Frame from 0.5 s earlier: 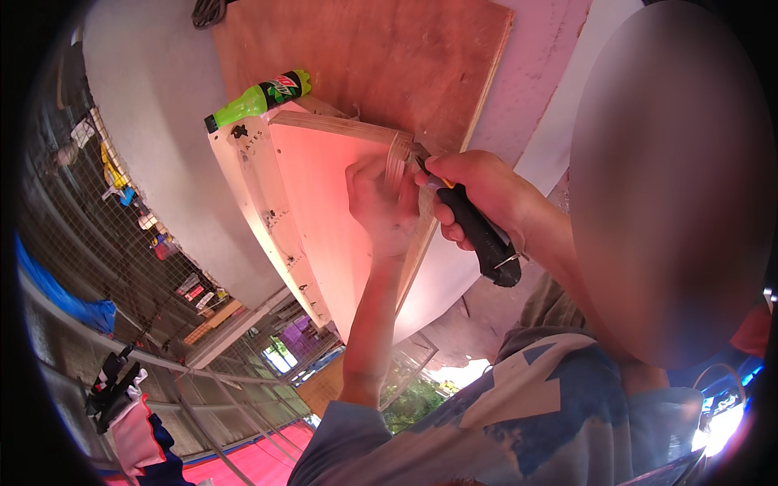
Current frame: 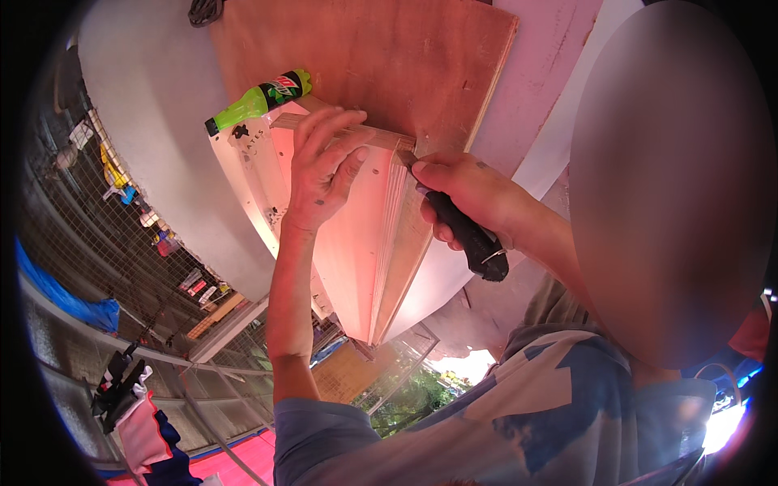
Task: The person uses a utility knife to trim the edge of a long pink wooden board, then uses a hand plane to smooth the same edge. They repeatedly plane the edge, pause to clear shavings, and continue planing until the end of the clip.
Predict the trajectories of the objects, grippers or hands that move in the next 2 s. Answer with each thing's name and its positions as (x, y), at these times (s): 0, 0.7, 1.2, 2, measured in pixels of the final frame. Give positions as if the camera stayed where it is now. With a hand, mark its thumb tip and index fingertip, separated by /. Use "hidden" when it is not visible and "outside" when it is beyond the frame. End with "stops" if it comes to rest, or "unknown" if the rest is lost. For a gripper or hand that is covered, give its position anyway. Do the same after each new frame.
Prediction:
black utility knife: (457, 221) (465, 228) (467, 263) (453, 231)
left hand: (366, 149)/(376, 133) (384, 152)/(405, 147) stops
right hand: (417, 167)/(418, 188) (426, 170)/(427, 198) (426, 213)/(415, 237) (420, 176)/(417, 206)

